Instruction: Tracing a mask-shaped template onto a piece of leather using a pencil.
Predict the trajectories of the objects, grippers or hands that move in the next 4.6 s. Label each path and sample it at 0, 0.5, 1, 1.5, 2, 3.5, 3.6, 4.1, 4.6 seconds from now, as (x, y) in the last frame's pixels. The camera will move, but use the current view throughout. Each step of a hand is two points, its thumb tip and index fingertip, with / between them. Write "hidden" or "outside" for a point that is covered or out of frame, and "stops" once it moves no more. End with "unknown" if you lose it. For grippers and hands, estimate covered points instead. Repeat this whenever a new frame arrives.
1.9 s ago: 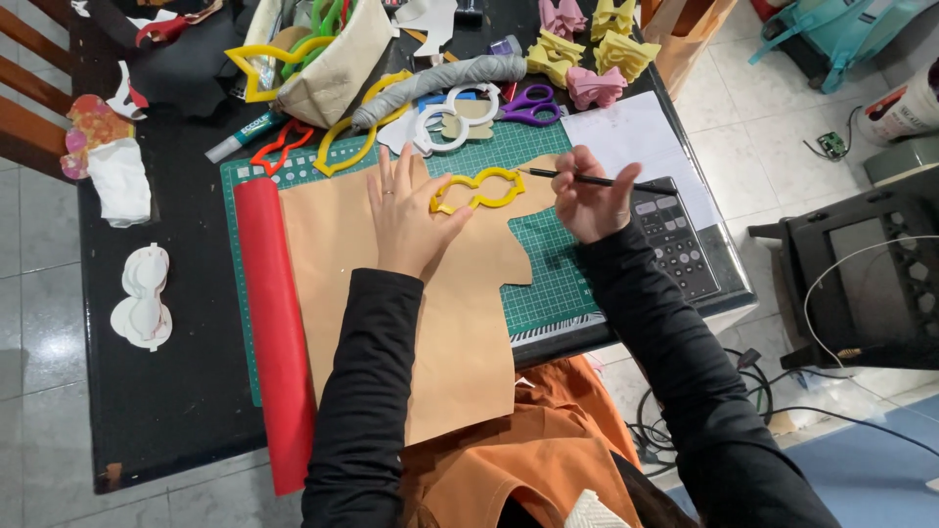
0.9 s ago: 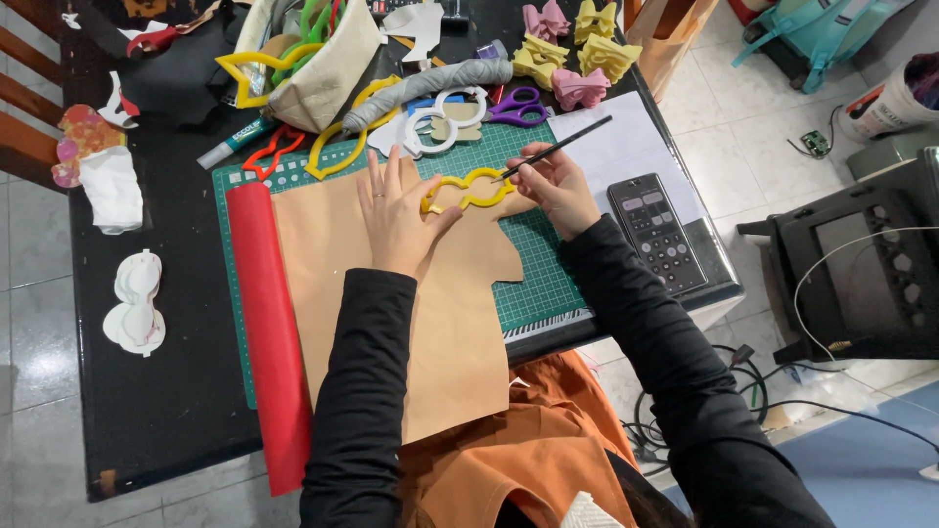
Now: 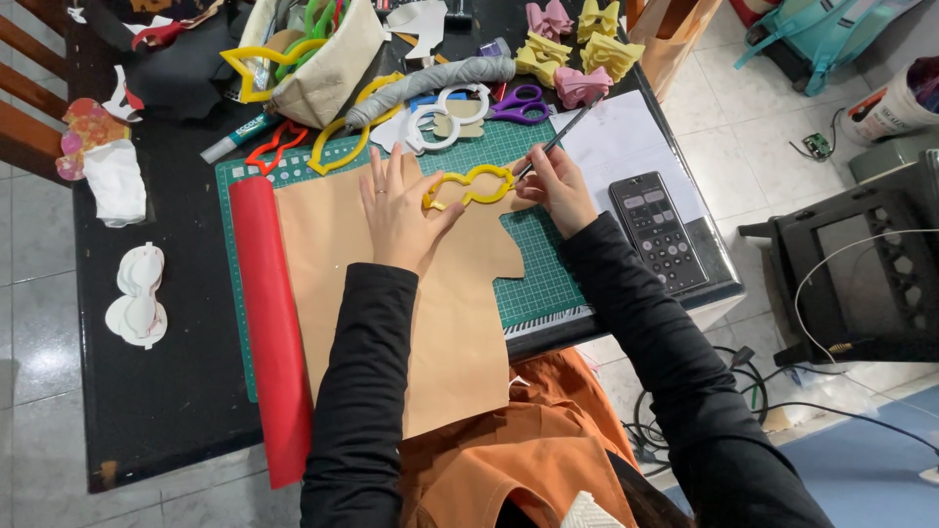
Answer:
black pencil: (555, 141) (564, 141) (567, 146) (498, 143) (486, 160) (494, 135) (498, 132) (508, 125) (500, 142)
right hand: (537, 147)/(527, 154) (536, 150)/(533, 148) (545, 144)/(547, 142) (456, 171)/(472, 155) (446, 181)/(459, 171) (464, 181)/(477, 170) (470, 177)/(481, 165) (477, 170)/(488, 157) (458, 172)/(474, 164)

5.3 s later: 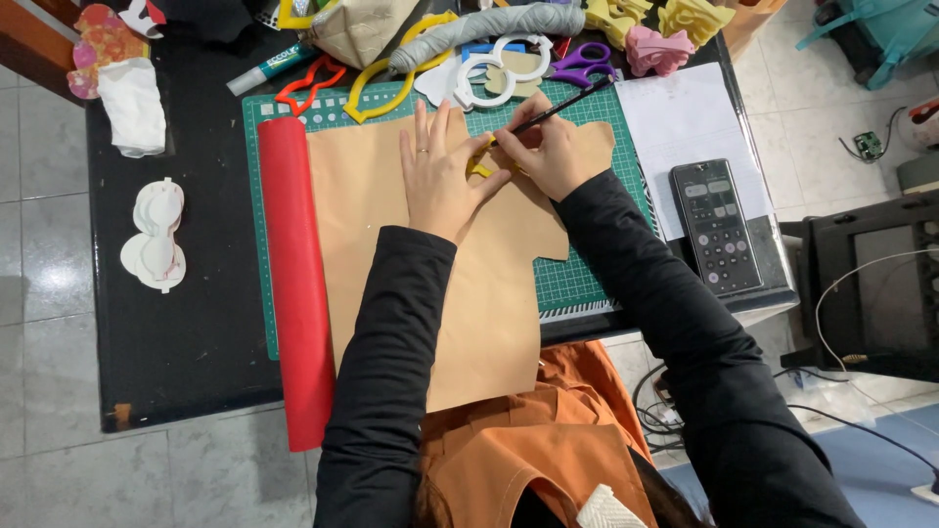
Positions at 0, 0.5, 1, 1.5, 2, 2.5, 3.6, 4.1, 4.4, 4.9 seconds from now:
black pencil: (550, 113) (576, 134) (586, 116) (600, 116) (602, 120) (594, 120) (601, 106) (613, 92) (622, 91) (599, 178)
right hand: (500, 133)/(521, 131) (525, 145)/(541, 142) (534, 132)/(551, 130) (552, 130)/(568, 123) (563, 134)/(576, 128) (539, 135)/(557, 130) (552, 139)/(566, 131) (564, 127)/(577, 119) (571, 125)/(584, 121) (590, 125)/(571, 124)

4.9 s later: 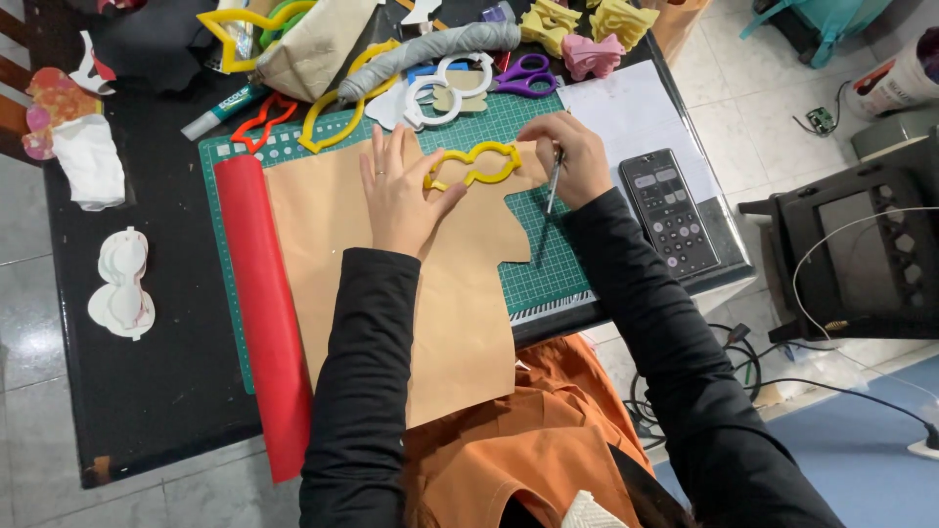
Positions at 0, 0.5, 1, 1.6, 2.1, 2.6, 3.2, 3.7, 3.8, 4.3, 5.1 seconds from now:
black pencil: (555, 180) (541, 169) (584, 151) (617, 185) (558, 184) (522, 209) (516, 188) (482, 172) (472, 165) (484, 160) (487, 158)
yellow double-lobed plastic template: (472, 166) (471, 164) (501, 116) (541, 130) (478, 151) (445, 191) (436, 173) (403, 161) (396, 162) (408, 155) (413, 159)
tan leather sheet with rolled red edge: (392, 287) (392, 287) (392, 287) (392, 287) (390, 279) (417, 271) (419, 277) (433, 287) stops
left hand: (472, 185)/(444, 150) (465, 187)/(442, 153) (433, 205)/(378, 155) (438, 309)/(394, 261) (298, 311)/(200, 260) (286, 321)/(257, 290) (300, 311)/(239, 260) (340, 205)/(294, 150) (381, 178)/(350, 135) (391, 182)/(369, 152) (393, 182)/(372, 156)
right hand: (539, 131)/(521, 133) (514, 162)/(507, 138) (549, 139)/(555, 109) (581, 166)/(593, 135) (527, 172)/(531, 142) (491, 196)/(493, 167) (488, 168)/(485, 144) (447, 157)/(447, 131) (439, 155)/(437, 134) (454, 151)/(446, 130) (459, 153)/(449, 133)

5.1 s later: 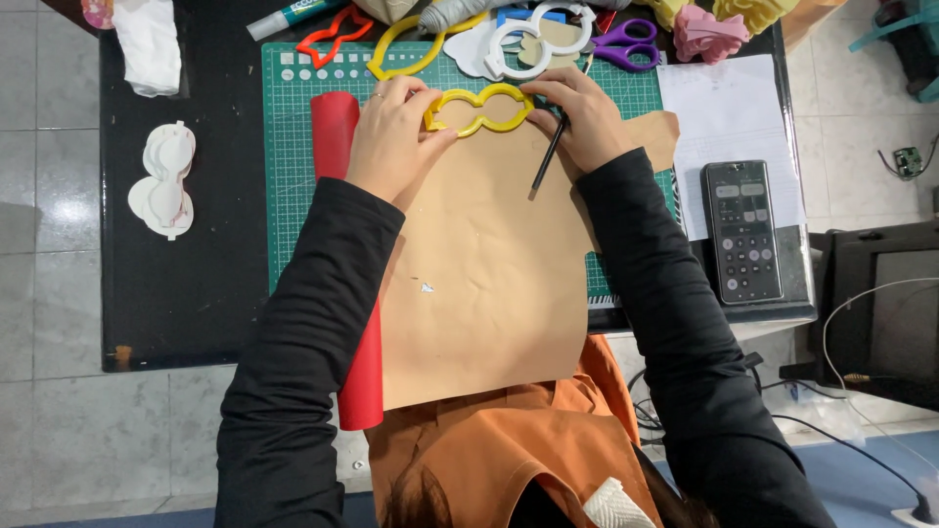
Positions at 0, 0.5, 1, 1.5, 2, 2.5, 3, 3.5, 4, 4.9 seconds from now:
black pencil: (560, 128) (560, 129) (560, 128) (560, 128) (560, 128) (595, 119) (505, 46) (509, 36) (494, 72) (493, 73)
right hand: (532, 114)/(526, 89) (532, 114)/(527, 91) (532, 118)/(525, 94) (530, 118)/(526, 95) (532, 118)/(526, 95) (554, 69)/(542, 71) (467, 82)/(481, 67) (456, 90)/(470, 70) (443, 93)/(461, 84) (438, 96)/(458, 95)

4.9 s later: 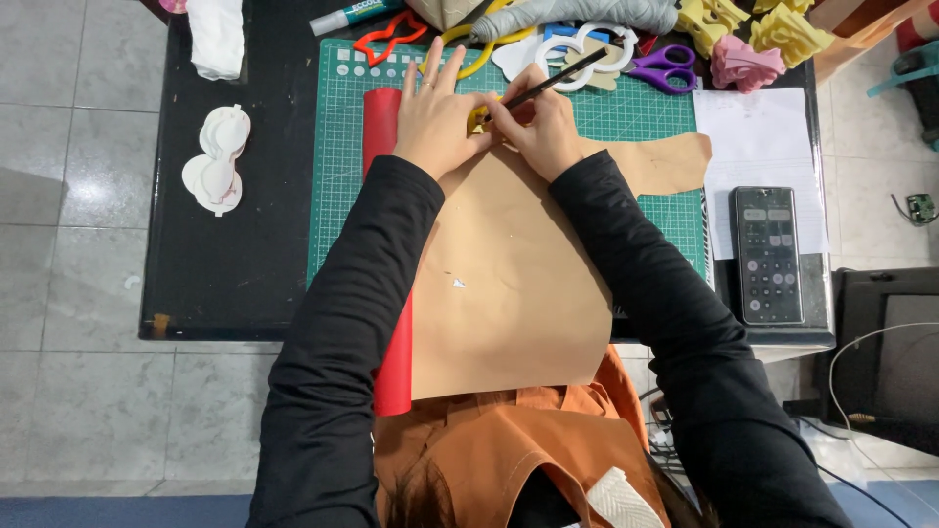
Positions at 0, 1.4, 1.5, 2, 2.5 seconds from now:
black pencil: (544, 85) (578, 55) (576, 57) (553, 75) (579, 94)
right hand: (489, 101)/(508, 102) (539, 86)/(550, 76) (521, 85)/(537, 79) (498, 95)/(514, 94) (527, 106)/(544, 100)

